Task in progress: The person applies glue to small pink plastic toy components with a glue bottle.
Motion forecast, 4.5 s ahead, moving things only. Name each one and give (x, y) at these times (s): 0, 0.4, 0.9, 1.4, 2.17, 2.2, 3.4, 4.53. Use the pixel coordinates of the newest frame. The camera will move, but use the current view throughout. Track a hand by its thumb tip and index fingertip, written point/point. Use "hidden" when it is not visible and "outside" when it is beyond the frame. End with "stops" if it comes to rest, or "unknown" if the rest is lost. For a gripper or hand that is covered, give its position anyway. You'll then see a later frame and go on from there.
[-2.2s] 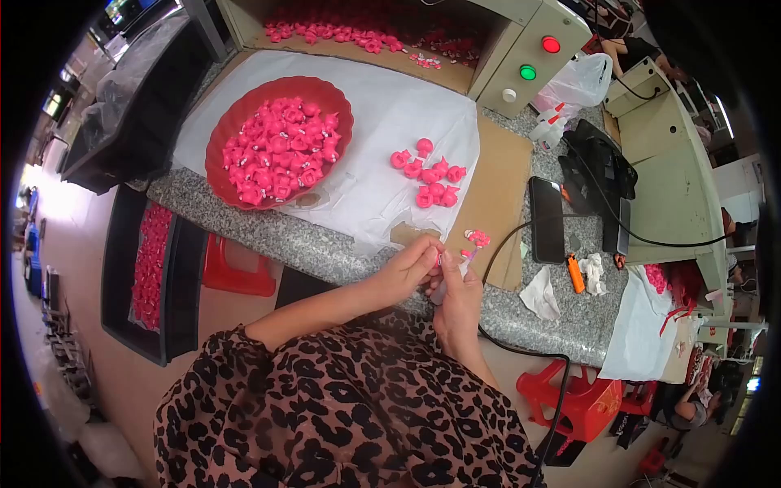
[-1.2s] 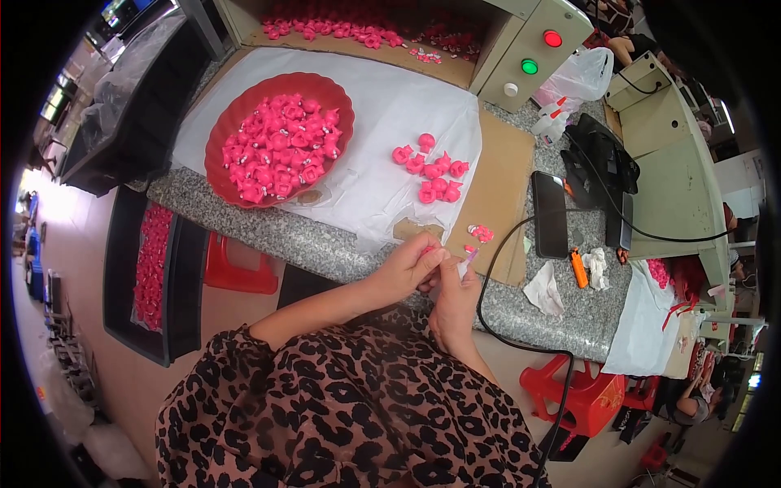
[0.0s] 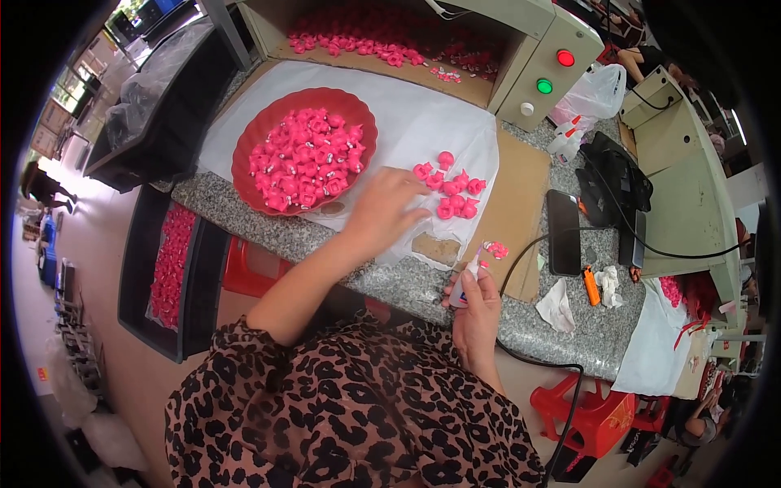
small glue bottle: (465, 284) (479, 280) (481, 272) (488, 288) (486, 291) (485, 291) (500, 288) hidden
pink plastic toy body: (444, 210) (450, 229) (444, 251) (438, 247) (437, 248) (437, 248) (441, 247) (441, 256)
left hand: (423, 213)/(423, 193) (445, 239)/(447, 227) (446, 267)/(451, 253) (442, 257)/(445, 246) (441, 258)/(444, 245) (441, 257)/(444, 245) (442, 260)/(450, 239) (436, 260)/(453, 250)
right hand: (471, 276)/(467, 267) (492, 273)/(483, 263) (494, 272)/(478, 262) (487, 290)/(495, 280) (478, 289)/(490, 282) (478, 289)/(491, 282) (493, 285)/(504, 278) unknown

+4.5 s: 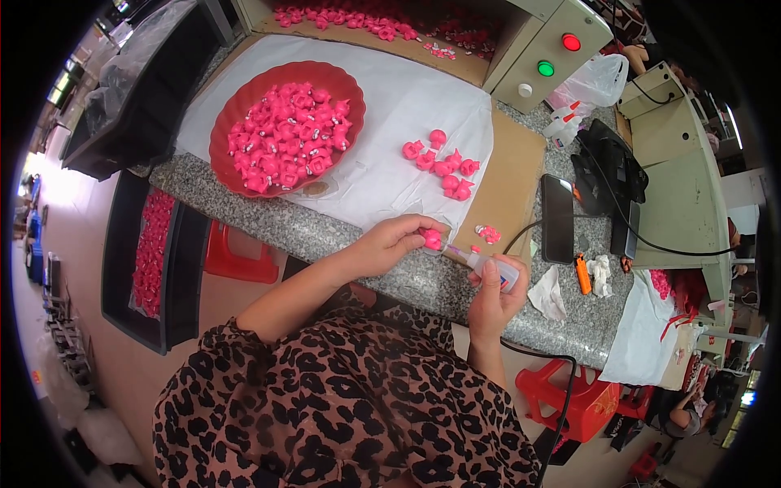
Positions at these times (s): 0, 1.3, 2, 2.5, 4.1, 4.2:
small glue bottle: hidden (508, 268) (509, 272) (493, 252) (461, 274) (461, 273)
tiny pink and white toy piece: (475, 249) (475, 249) (475, 249) hidden (447, 253) (447, 252)
left hand: (427, 243)/(445, 232) (427, 247)/(435, 229) (442, 252)/(437, 238) (436, 243)/(438, 243) (442, 249)/(452, 243) (443, 249)/(453, 244)

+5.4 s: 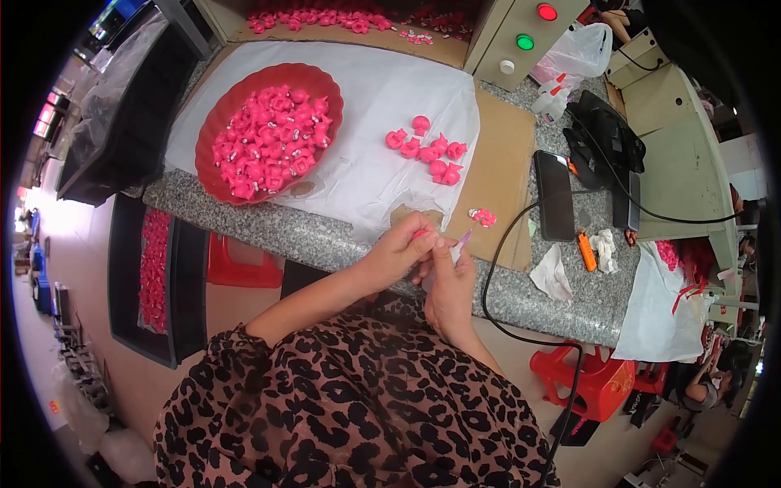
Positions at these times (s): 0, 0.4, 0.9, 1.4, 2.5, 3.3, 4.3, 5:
small glue bottle: (448, 260) (449, 259) (462, 262) (467, 254) (495, 245) (480, 256) (482, 257) (498, 252)
pink plastic toy body: (422, 235) (422, 234) (408, 223) hidden hidden hidden hidden hidden
pink plastic toy body: (395, 139) (395, 139) (395, 139) (395, 139) (422, 215) stops
left hand: (434, 237)/(433, 246) (436, 236)/(435, 245) (403, 196)/(420, 225) (331, 135)/(321, 110) (426, 227)/(430, 214) (427, 228)/(430, 213) (426, 228)/(428, 213) (419, 224)/(429, 209)
right hand: (444, 239)/(432, 242) (445, 239)/(432, 244) (478, 242)/(463, 241) (480, 238)/(464, 228) (505, 242)/(498, 232) (475, 255)/(484, 246) (478, 253)/(486, 244) (502, 248)/(502, 239)

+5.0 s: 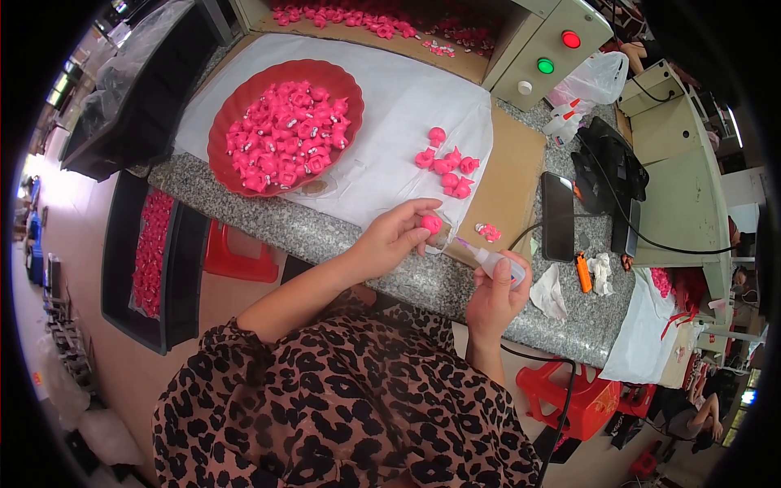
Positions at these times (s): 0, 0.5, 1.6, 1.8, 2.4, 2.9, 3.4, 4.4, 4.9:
small glue bottle: (502, 267) (492, 266) (489, 272) (489, 272) (488, 272) (486, 273) (484, 273) (513, 246) (516, 251)
pink plastic toy body: (430, 224) (429, 234) (429, 235) (429, 235) (428, 233) (427, 233) (426, 232) (438, 237) (438, 242)
left hand: (427, 233)/(438, 220) (427, 231)/(442, 231) (429, 238)/(440, 229) (429, 239)/(440, 228) (425, 240)/(434, 227) (428, 245)/(429, 228) (426, 247)/(427, 227) (442, 255)/(448, 236) (434, 240)/(446, 235)
right hand: (506, 264)/(507, 255) (490, 262)/(495, 255) (485, 269)/(492, 262) unknown

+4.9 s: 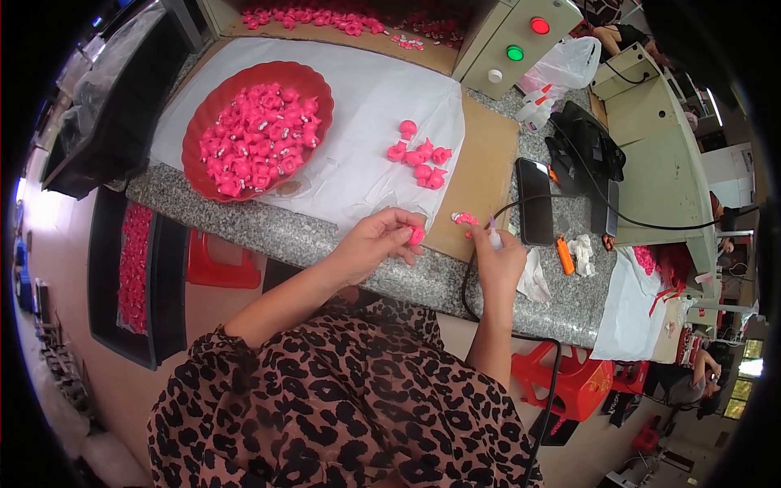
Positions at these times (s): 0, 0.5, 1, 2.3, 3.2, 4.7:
small glue bottle: (494, 238) (465, 253) (459, 255) (431, 270) (425, 270) (437, 250)
tiny pink and white toy piece: (469, 233) (432, 243) (425, 245) hidden hidden hidden
left hand: (411, 233)/(422, 227) (414, 239)/(424, 233) (418, 243)/(425, 236) (421, 236)/(427, 244) (416, 232)/(422, 245) (409, 225)/(416, 239)
right hand: (478, 230)/(483, 237) (441, 248)/(440, 246) (434, 249)/(434, 247) (437, 240)/(422, 243) (431, 238)/(417, 244) (425, 237)/(419, 243)

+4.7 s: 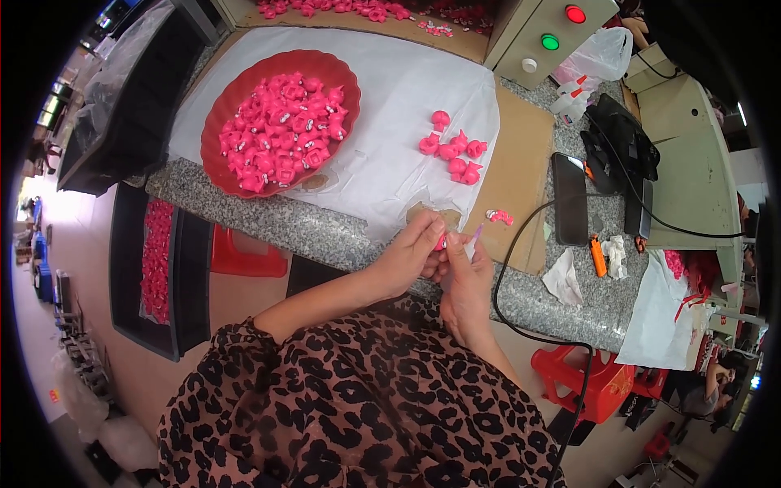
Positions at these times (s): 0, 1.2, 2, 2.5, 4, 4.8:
small glue bottle: (469, 249) (467, 263) (480, 258) (480, 245) (490, 264) (498, 261)
pink plastic toy body: (428, 144) (428, 144) (423, 150) (447, 231) (438, 219) (438, 220)
left hand: (441, 223)/(447, 237) (326, 135)/(331, 137) (425, 161)/(418, 150) (457, 248)/(462, 232) (446, 231)/(447, 216) (447, 233)/(448, 219)
right hand: (457, 236)/(451, 242) (481, 247)/(470, 244) (493, 250)/(483, 240) (495, 249)/(479, 232) (482, 262)/(493, 254) (491, 259)/(501, 250)

